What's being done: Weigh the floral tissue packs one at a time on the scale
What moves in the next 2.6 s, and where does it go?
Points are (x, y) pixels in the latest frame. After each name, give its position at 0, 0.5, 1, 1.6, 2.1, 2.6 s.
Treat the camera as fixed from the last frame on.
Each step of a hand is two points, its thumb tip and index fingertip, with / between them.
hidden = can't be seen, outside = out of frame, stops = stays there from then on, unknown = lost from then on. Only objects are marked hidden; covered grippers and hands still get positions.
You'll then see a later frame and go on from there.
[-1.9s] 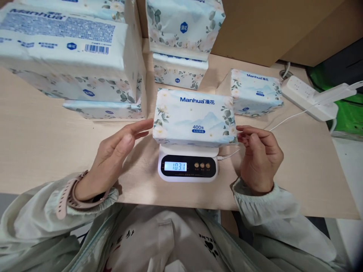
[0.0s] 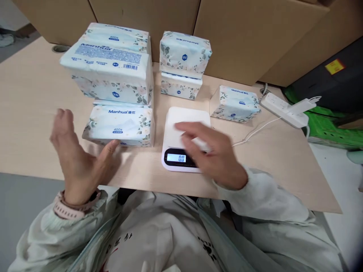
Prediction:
floral tissue pack: (236, 104) (236, 104) (239, 90) (194, 119) stops
left hand: (123, 146)/(73, 108) (232, 75)/(243, 90) (206, 78)/(226, 88) (153, 126)/(170, 97) (116, 146)/(161, 93) unknown
right hand: (179, 143)/(166, 131) (285, 102)/(260, 102) (301, 129)/(266, 91) (257, 123)/(251, 107) (270, 120)/(271, 107) (287, 119)/(278, 108)

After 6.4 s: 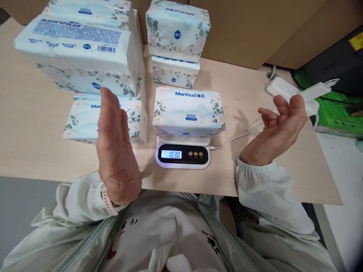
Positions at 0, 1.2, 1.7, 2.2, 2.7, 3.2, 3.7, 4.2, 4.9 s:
floral tissue pack: (88, 119) (88, 119) (88, 119) (106, 123) (184, 107) stops
floral tissue pack: (189, 112) (251, 95) (247, 87) stops
left hand: (106, 173)/(112, 101) (257, 77)/(242, 77) (53, 157)/(45, 141) (39, 164)/(50, 122) (144, 127)/(149, 99) (109, 125)/(132, 97) (105, 124)/(134, 98) stops
right hand: (299, 118)/(295, 97) (245, 105)/(264, 92) (193, 135)/(181, 121) (153, 163)/(148, 118) (216, 132)/(215, 108) (266, 120)/(250, 104) (266, 123)/(247, 106) stops

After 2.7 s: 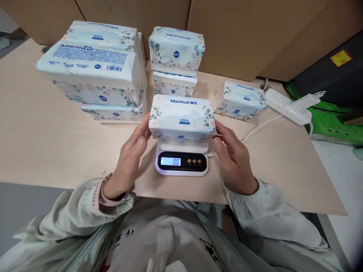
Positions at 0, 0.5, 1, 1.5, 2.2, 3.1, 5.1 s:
floral tissue pack: (182, 118) (182, 117) (182, 117) (182, 117) (182, 117) (182, 117) (256, 69)
left hand: (145, 136)/(151, 110) (113, 134)/(135, 108) (110, 133)/(137, 110) (109, 134)/(137, 110) (108, 132)/(138, 111) (109, 130)/(138, 111) unknown
right hand: (213, 141)/(211, 118) (259, 130)/(244, 115) (259, 133)/(241, 116) (259, 134)/(242, 117) (259, 133)/(242, 117) (259, 133)/(241, 117) (265, 77)/(281, 67)

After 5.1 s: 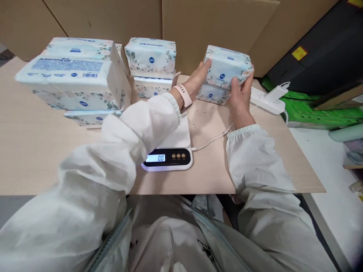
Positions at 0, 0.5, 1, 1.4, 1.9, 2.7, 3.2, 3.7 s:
floral tissue pack with barcode: (73, 82) (73, 82) (119, 81) (165, 116) stops
right hand: (234, 74)/(248, 65) (149, 73)/(145, 90) (164, 86)/(155, 81) (201, 131)/(193, 115) (221, 119)/(203, 119) (225, 120)/(203, 120) (228, 121)/(203, 122) (226, 123)/(205, 119)

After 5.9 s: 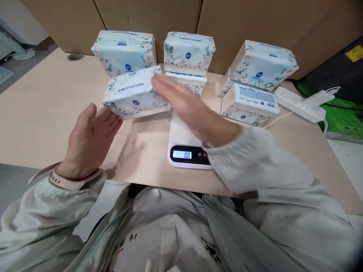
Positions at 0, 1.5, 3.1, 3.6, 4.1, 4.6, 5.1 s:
floral tissue pack: (136, 93) (280, 84) stops
floral tissue pack: (125, 51) (125, 51) (125, 51) (125, 51) (195, 81) (198, 108) (198, 109)
left hand: (101, 101)/(131, 104) (129, 111)/(141, 96) (222, 57)/(221, 48) (77, 53)/(112, 55) (147, 110)/(170, 88) (162, 124)/(172, 107) (121, 110)/(142, 89)
right hand: (156, 67)/(151, 69) (263, 129)/(248, 107) (360, 93)/(355, 65) (154, 30)/(150, 48) (234, 125)/(232, 83) (229, 138)/(228, 112) (304, 125)/(278, 109)

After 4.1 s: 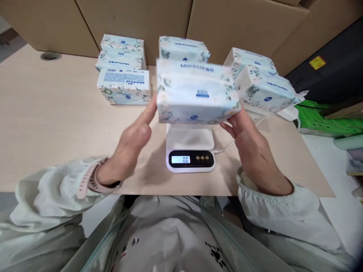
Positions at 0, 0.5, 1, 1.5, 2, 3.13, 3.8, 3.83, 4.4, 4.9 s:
floral tissue pack: (197, 91) (195, 114) (195, 114) (195, 114) (195, 114) (206, 112) (244, 113) (242, 112) (248, 105) (248, 105)
floral tissue pack: (183, 49) (183, 49) (183, 49) (183, 49) (183, 49) (183, 49) (183, 49) (183, 49) (183, 49) (204, 95)
left hand: (152, 124)/(170, 96) (161, 132)/(170, 114) (118, 122)/(138, 97) (117, 119)/(135, 97) (119, 118)/(134, 98) (171, 124)/(179, 103) unknown
right hand: (236, 133)/(230, 92) (226, 141)/(223, 116) (289, 127)/(265, 112) (336, 149)/(290, 127) (306, 140)/(286, 131) (220, 142)/(232, 112) (252, 122)/(262, 111) (251, 121)/(260, 110) (229, 51)/(216, 56) (237, 127)/(229, 101)

